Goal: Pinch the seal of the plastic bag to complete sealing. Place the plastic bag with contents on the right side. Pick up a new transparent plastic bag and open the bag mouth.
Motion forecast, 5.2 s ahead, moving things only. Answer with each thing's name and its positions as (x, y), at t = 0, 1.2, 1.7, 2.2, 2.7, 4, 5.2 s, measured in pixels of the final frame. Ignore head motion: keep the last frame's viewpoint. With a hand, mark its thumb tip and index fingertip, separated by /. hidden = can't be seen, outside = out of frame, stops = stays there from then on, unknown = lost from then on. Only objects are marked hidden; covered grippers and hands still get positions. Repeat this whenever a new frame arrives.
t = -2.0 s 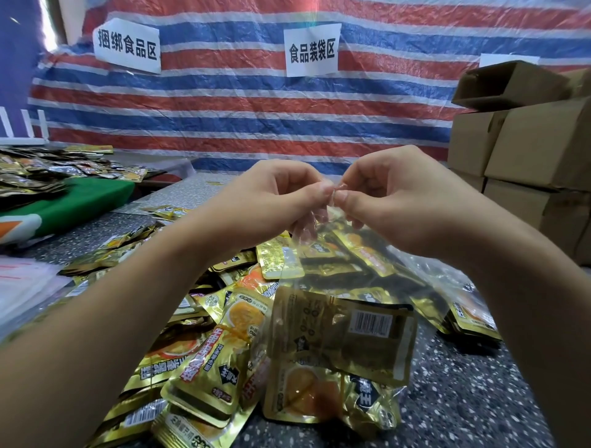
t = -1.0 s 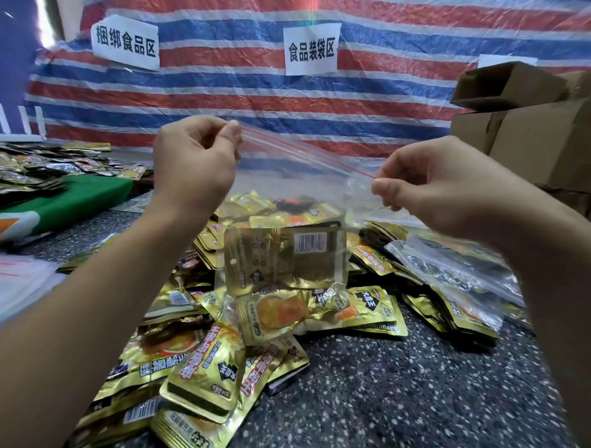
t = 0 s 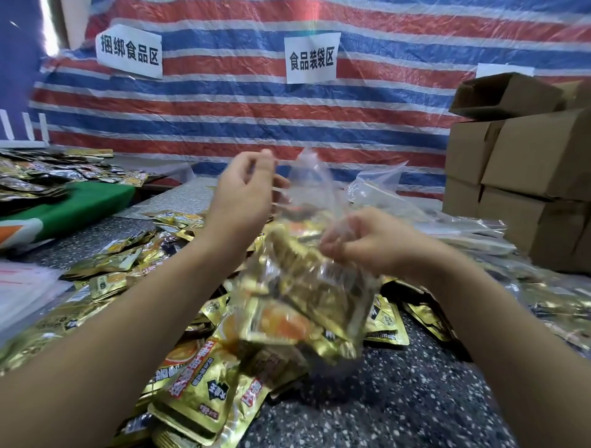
clear zip bag filled with gold packets: (305, 277) (452, 236) stops
clear zip bag with red seal line: hidden hidden hidden hidden hidden (300, 281) (348, 316)
left hand: (259, 151)/(274, 166) (282, 177)/(285, 213) (259, 203)/(245, 248) (55, 275)/(6, 254) outside (313, 298)/(305, 269) (341, 334)/(317, 341)
right hand: (324, 242)/(324, 248) (354, 199)/(348, 211) (343, 219)/(352, 253) (335, 269)/(343, 319) (330, 285)/(348, 332) (345, 293)/(334, 305) (318, 311)/(318, 315)

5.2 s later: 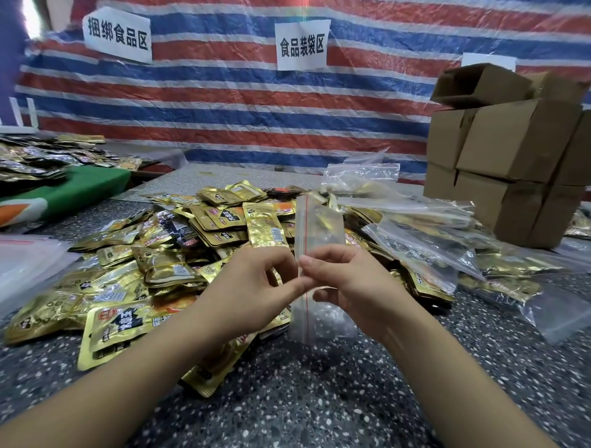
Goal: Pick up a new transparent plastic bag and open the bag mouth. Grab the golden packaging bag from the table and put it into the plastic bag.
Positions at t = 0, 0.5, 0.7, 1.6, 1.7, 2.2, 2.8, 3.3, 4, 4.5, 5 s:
clear zip bag with red seal line: (321, 268) (322, 275) (313, 253) (325, 277) (320, 290) (302, 310) (301, 316) (305, 312) (314, 317) (292, 337) (286, 333)
bundle of gold snack packets: (265, 227) (265, 227) (265, 227) (265, 227) (265, 227) (265, 227) (254, 213) (295, 182) (306, 206) (299, 282) (277, 303)
left hand: (315, 283)/(296, 288) (307, 273)/(305, 290) (269, 233)/(276, 256) (294, 242)/(280, 268) (284, 222)/(263, 263) (256, 215)/(227, 257) (263, 236)/(233, 265) (264, 235)/(233, 267) (262, 232)/(233, 262) (257, 214)/(237, 256) (254, 204)/(237, 251)
right hand: (297, 264)/(297, 268) (303, 265)/(300, 270) (331, 240)/(338, 246) (355, 216)/(344, 252) (372, 208)/(362, 249) (299, 198)/(301, 210) (253, 226)/(278, 217) (305, 178)/(304, 181) (325, 215)/(322, 197) (307, 274)/(304, 271) (284, 268)/(311, 293)

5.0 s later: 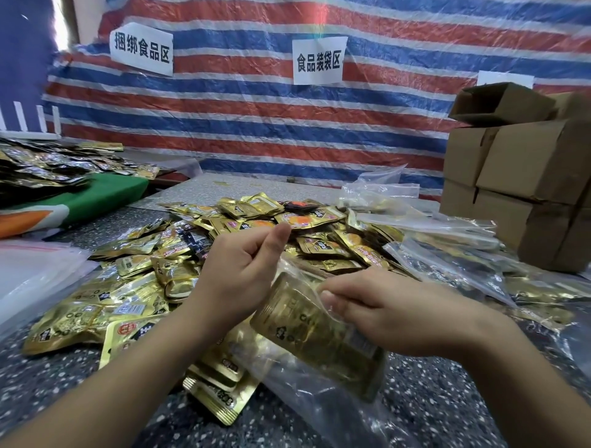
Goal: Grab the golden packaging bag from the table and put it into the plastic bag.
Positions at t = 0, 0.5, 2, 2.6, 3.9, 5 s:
clear zip bag with red seal line: (314, 360) (326, 344) (331, 335) (330, 335) (334, 343) (341, 346)
bundle of gold snack packets: (319, 334) (323, 342) (329, 350) (326, 352) (332, 369) (342, 375)
bundle of gold snack packets: (322, 246) (322, 246) (322, 246) (315, 240) (366, 191) (370, 287)
left hand: (284, 223)/(263, 269) (308, 243)/(281, 272) (305, 240)/(282, 279) (298, 239)/(279, 279) (299, 248)/(283, 279) (298, 240)/(291, 271)
right hand: (314, 290)/(340, 317) (327, 295)/(359, 313) (334, 248)/(326, 239) (316, 250)/(321, 246) (383, 170)/(355, 182) (343, 270)/(347, 278)

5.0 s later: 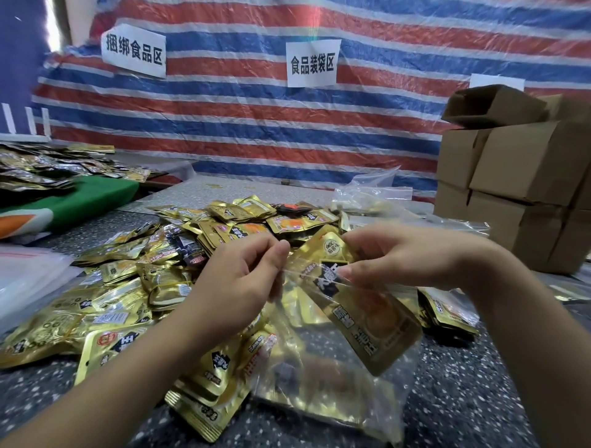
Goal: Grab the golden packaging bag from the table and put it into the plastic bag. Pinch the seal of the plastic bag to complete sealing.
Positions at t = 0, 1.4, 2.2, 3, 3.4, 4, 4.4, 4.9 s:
clear zip bag with red seal line: (332, 356) (348, 314) (344, 291) (336, 267) (342, 282) stops
bundle of gold snack packets: (328, 393) (341, 392) (329, 367) (330, 339) (333, 339) (330, 340) stops
bundle of gold snack packets: (353, 300) (337, 351) (328, 330) (328, 309) stops
left hand: (287, 244)/(281, 276) (296, 185)/(298, 219) (317, 144)/(319, 155) (310, 176)/(314, 188) (324, 180)/(327, 187) (321, 180)/(325, 189) (318, 176)/(323, 184) (322, 172)/(326, 184)
right hand: (334, 275)/(339, 284) (339, 233)/(366, 244) (338, 161)/(346, 157) (337, 164)/(343, 189) (320, 174)/(329, 193) (319, 177)/(328, 195) (323, 175)/(324, 192) (329, 174)/(335, 191)

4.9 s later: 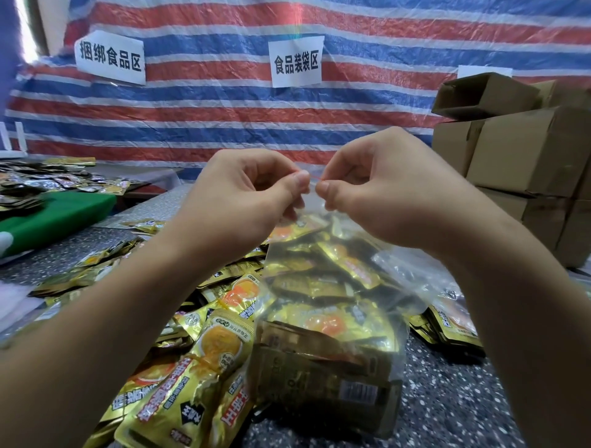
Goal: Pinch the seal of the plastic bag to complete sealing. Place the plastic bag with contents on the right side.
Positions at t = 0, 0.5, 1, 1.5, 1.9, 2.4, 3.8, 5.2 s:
clear zip bag with red seal line: (331, 314) (303, 264) (286, 251) (291, 264) (286, 301) (393, 186) (444, 218) (444, 218)
bundle of gold snack packets: (325, 388) (291, 345) (282, 328) (282, 342) (282, 355) hidden hidden hidden
bundle of gold snack packets: (323, 344) (296, 314) (281, 298) (284, 308) (282, 322) hidden hidden hidden
left hand: (304, 176)/(310, 190) (262, 144)/(270, 160) (224, 133)/(235, 150) (254, 153)/(262, 169) (269, 168)/(278, 181) (250, 169)/(259, 172) (296, 235)/(297, 262) outside
right hand: (312, 178)/(321, 199) (341, 174)/(350, 192) (359, 173)/(370, 189) (328, 216)/(332, 200) (320, 259)/(304, 265) (394, 182)/(388, 177) (369, 227)/(355, 243) (295, 299)/(288, 358)

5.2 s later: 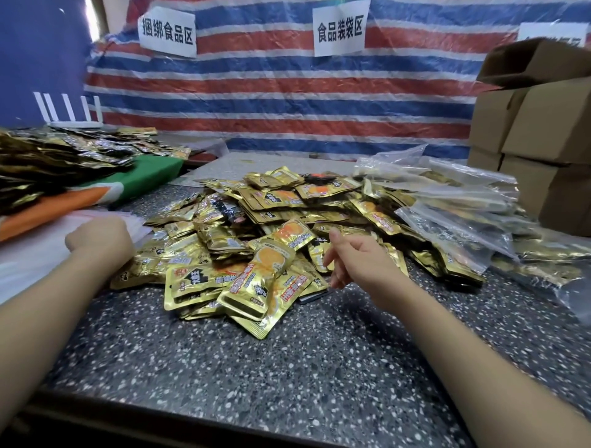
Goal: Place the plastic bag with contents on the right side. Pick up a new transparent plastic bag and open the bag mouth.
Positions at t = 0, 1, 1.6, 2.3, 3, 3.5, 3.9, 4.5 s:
clear zip bag with red seal line: hidden (275, 222) (353, 224) (383, 216) (369, 252) (365, 230) (361, 235) (373, 217)
left hand: (117, 246)/(112, 242) (353, 191)/(359, 186) (371, 252)/(362, 256) (349, 229)/(349, 253) (355, 255)/(340, 267) (326, 225)/(326, 245) (334, 218)/(336, 208) (328, 202)/(324, 217)
right hand: (329, 226)/(322, 265) (377, 203)/(346, 226) (376, 225)/(369, 231) (382, 196)/(378, 199) (341, 242)/(337, 250) (364, 225)/(369, 238) (382, 223)/(391, 238) (437, 192)/(419, 207)

